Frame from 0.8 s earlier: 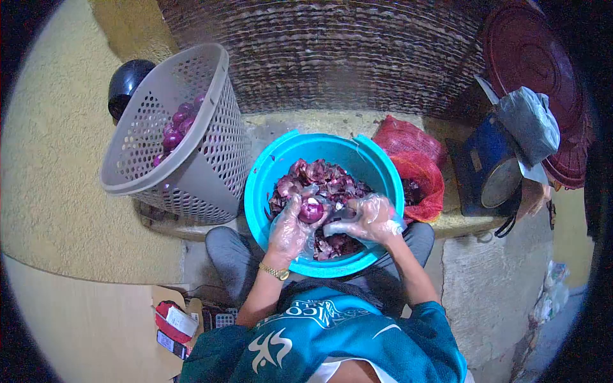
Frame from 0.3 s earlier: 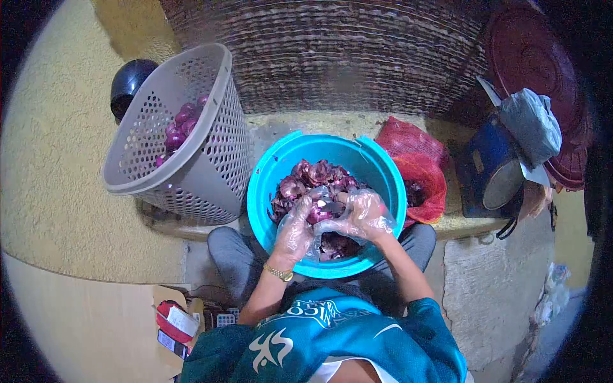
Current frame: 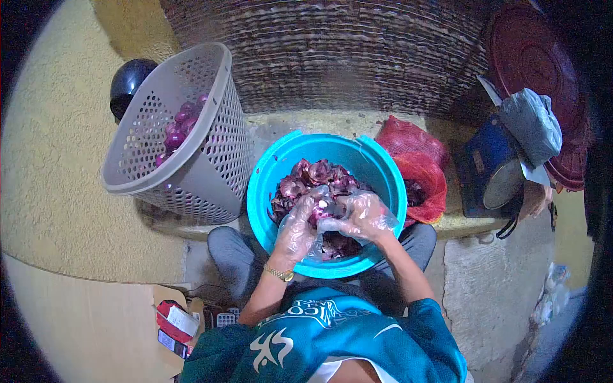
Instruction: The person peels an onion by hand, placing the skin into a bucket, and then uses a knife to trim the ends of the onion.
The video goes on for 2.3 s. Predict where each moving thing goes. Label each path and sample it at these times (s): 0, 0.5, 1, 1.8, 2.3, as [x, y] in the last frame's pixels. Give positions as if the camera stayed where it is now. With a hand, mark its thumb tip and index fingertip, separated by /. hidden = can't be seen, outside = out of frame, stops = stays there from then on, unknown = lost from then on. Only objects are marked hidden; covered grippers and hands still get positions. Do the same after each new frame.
red onion: [322, 211] [309, 207] [317, 210] stops
left hand: [307, 200]/[322, 192] [295, 196]/[305, 186] [303, 199]/[313, 189] stops

